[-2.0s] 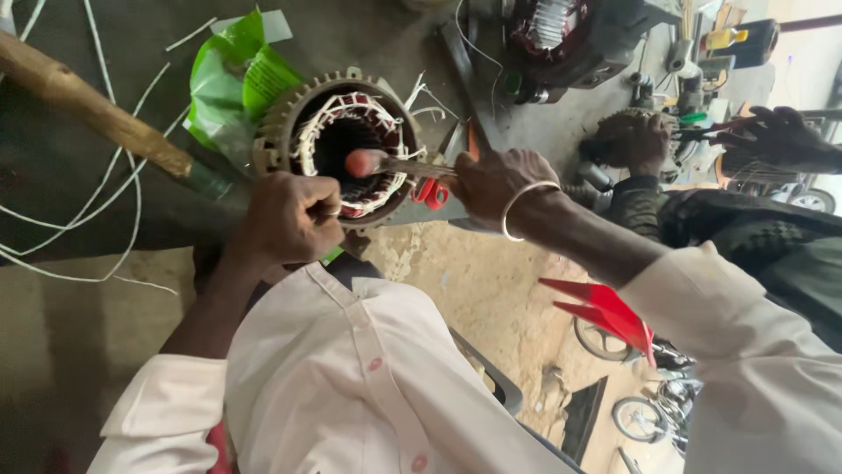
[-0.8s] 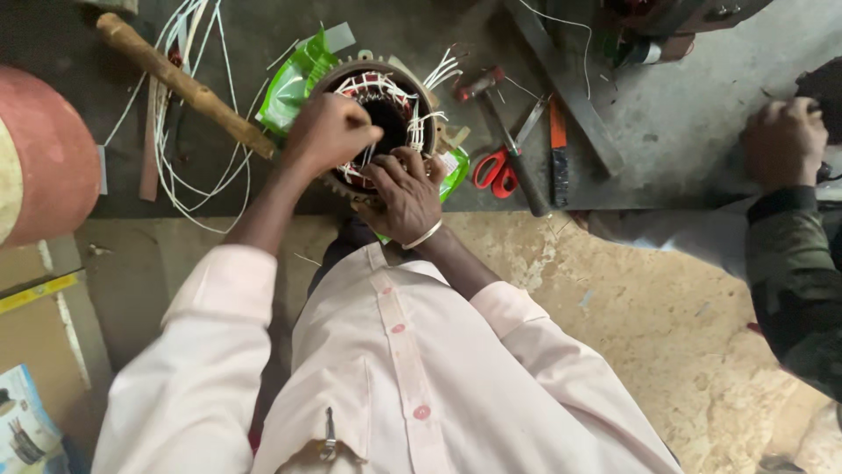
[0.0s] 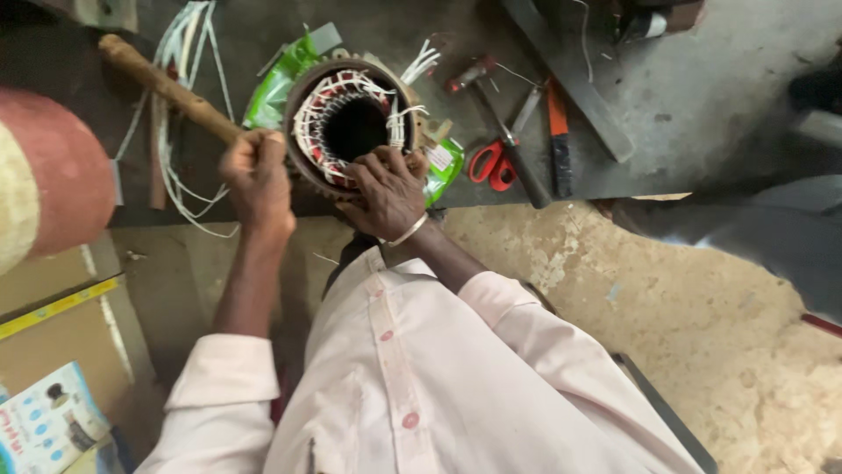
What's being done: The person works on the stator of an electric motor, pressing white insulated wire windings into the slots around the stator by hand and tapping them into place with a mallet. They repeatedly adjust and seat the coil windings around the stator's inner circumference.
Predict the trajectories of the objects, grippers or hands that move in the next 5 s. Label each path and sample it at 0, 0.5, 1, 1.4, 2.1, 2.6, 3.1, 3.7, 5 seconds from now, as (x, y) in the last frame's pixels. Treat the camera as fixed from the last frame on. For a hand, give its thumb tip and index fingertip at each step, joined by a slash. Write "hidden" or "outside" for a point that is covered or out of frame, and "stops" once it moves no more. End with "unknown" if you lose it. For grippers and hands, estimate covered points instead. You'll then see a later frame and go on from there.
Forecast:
electric motor stator: (353, 129) (354, 127) (371, 125) (365, 132) (359, 135) (359, 131) (355, 129) (353, 128) (369, 136)
white lacing thread: (308, 161) (330, 190) (331, 186) (331, 182) (319, 166) (333, 168) (316, 164) (323, 169) (324, 188)
left hand: (287, 117)/(291, 121) (321, 188)/(329, 199) (346, 38)/(349, 68) (324, 181)/(321, 177) (299, 156)/(298, 155) (327, 174)/(320, 173) (313, 148)/(315, 152) (322, 153)/(316, 150) (332, 238)/(330, 204)

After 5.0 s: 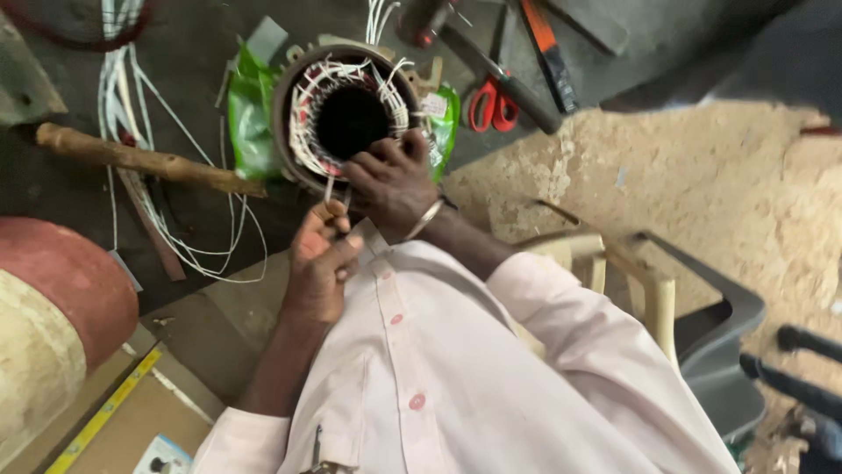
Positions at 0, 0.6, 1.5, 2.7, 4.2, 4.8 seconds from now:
electric motor stator: (349, 120) (342, 122) (321, 118) stops
white lacing thread: (329, 192) (355, 149) (325, 168) (317, 187) (323, 185) (332, 174)
left hand: (357, 239)/(341, 206) (373, 107)/(359, 140) (316, 180)/(308, 174) (313, 199)/(301, 192) (324, 190)/(317, 194) (348, 194)/(327, 169)
right hand: (357, 204)/(348, 169) (382, 203)/(364, 164) (355, 202)/(340, 164) (352, 189)/(341, 163) stops

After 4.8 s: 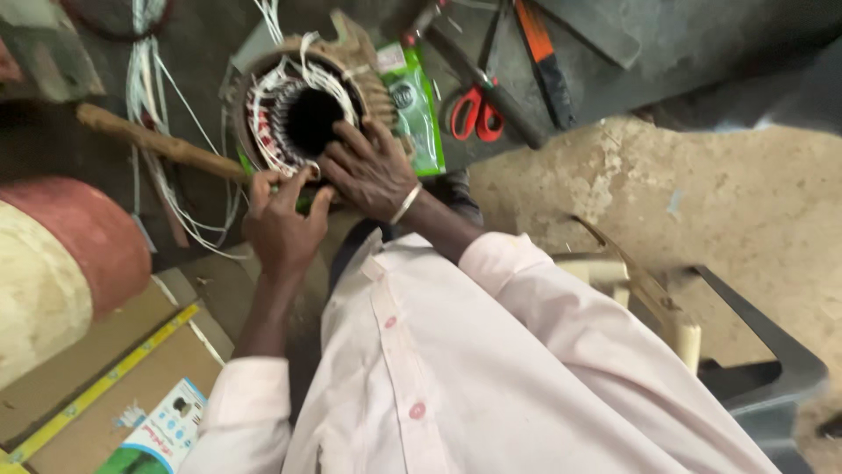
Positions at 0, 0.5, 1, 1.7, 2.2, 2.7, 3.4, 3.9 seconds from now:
electric motor stator: (307, 115) (311, 112) (330, 110) (321, 124) stops
small red-tipped mallet: (474, 71) (474, 71) (474, 71) (490, 47) (454, 177) (435, 175) (463, 145) (452, 167)
white lacing thread: (312, 170) (316, 159) (322, 185) (335, 208) (349, 202) stops
left hand: (326, 191)/(306, 165) (331, 161)/(320, 152) (343, 222)/(330, 204) (341, 249)/(328, 234) (359, 262)/(348, 229) (366, 268)/(353, 224) (363, 261)/(352, 213) (366, 261)/(352, 207)
right hand: (329, 186)/(321, 156) (339, 183)/(327, 151) (353, 172)/(351, 161) (479, 60)/(500, 45) (449, 198)/(447, 224) (434, 183)/(440, 223) (460, 154)/(503, 181) (464, 174)/(477, 212)

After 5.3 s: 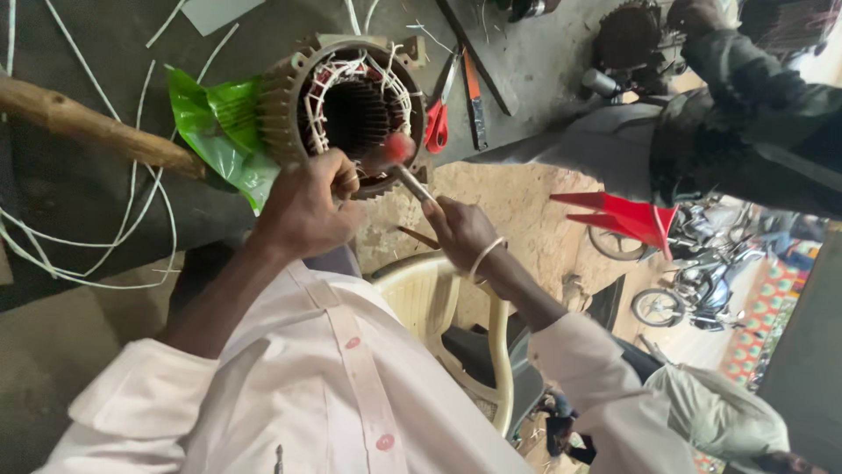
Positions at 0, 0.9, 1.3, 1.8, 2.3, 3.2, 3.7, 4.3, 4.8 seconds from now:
electric motor stator: (350, 118) (350, 118) (350, 118) (341, 108) (330, 111) (300, 109) (299, 106) (320, 114) (333, 119)
small red-tipped mallet: (425, 198) (415, 165) (419, 71) stops
white lacing thread: (353, 171) (348, 135) (359, 140) (374, 147) (333, 135) (280, 172) (294, 156) (299, 151) (285, 163)
left hand: (353, 202)/(347, 188) (364, 155)/(366, 124) (361, 106)/(350, 107) (382, 120)/(372, 122) (336, 97)/(343, 64) (271, 175)/(263, 177) (283, 143)/(279, 136) (294, 132)/(293, 151) (343, 124)/(308, 131)
right hand: (429, 204)/(442, 222) (427, 178)/(437, 198) (428, 72)/(432, 63) (326, 222)/(325, 169) (301, 199)/(302, 145) (284, 203)/(287, 157) (283, 204)/(283, 159) (293, 213)/(297, 159) (289, 205)/(303, 156)

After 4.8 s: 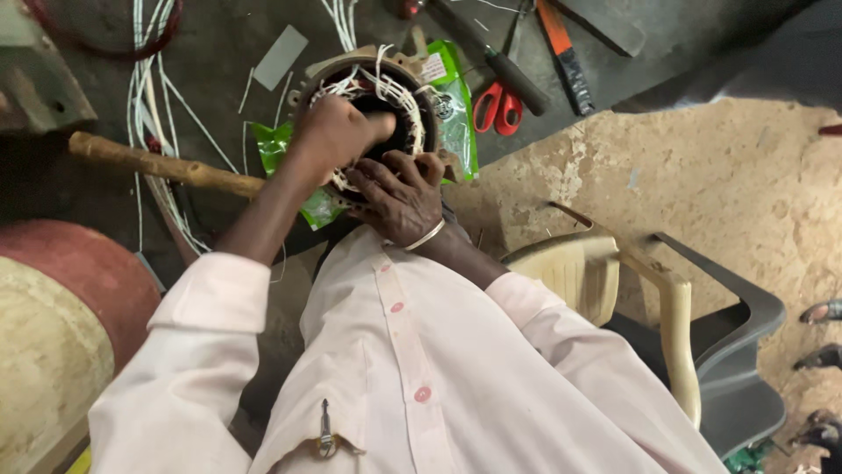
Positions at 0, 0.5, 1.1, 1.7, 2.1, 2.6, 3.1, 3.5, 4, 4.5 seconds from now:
white lacing thread: (334, 179) (332, 188) (331, 179) (327, 194) (330, 187) (334, 178) (338, 170) (333, 154) (327, 156) (347, 181)
left hand: (390, 128)/(358, 143) (329, 194)/(325, 187) (339, 185)/(323, 170) (323, 202)/(322, 218) (379, 119)/(376, 139) (395, 110)/(381, 110) (330, 167)/(326, 162) (328, 132)/(321, 136) (314, 155)/(311, 160) (358, 194)/(349, 192)
right hand: (351, 213)/(349, 170) (347, 213)/(347, 173) (348, 212)/(344, 172) (352, 217)/(347, 175) (353, 218)/(354, 182) (357, 212)/(359, 174) (355, 208)/(351, 165) (350, 204)/(346, 162) (349, 205)/(345, 159) (369, 194)/(365, 163)

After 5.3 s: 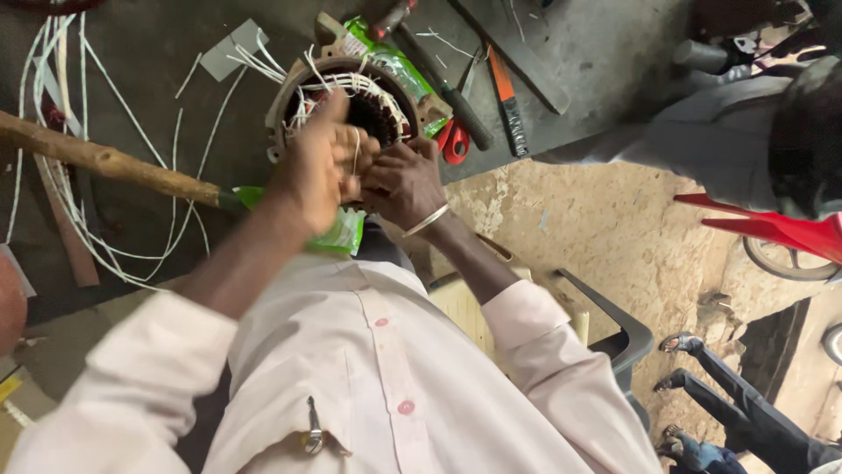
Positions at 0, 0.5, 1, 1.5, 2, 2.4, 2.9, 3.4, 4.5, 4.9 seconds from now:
electric motor stator: (345, 132) (343, 123) (337, 123) (329, 122) (329, 122) (344, 137) stops
small red-tipped mallet: (434, 76) (434, 76) (434, 76) (434, 76) (434, 76) (434, 76) (501, 171) (426, 238) (441, 220) (436, 266)
white lacing thread: (357, 150) (340, 171) (325, 190) (300, 175) (307, 172) (315, 197) (360, 219) (370, 224) (366, 213) (350, 203)
left hand: (335, 89)/(361, 131) (341, 36)/(347, 53) (316, 191)/(308, 182) (277, 158)/(274, 160) (303, 163)/(296, 177) (332, 233)/(314, 217) (379, 285)/(368, 245) (378, 296)/(379, 246) (368, 276)/(372, 230) (368, 237)/(364, 209)
right hand: (358, 197)/(365, 190) (329, 216)/(334, 167) (321, 209)/(330, 168) (317, 211)/(325, 166) (316, 208)/(318, 164) (430, 73)/(445, 41) (499, 166)/(484, 196) (440, 236)/(436, 265) (445, 224)/(468, 248) (425, 266)/(424, 266)

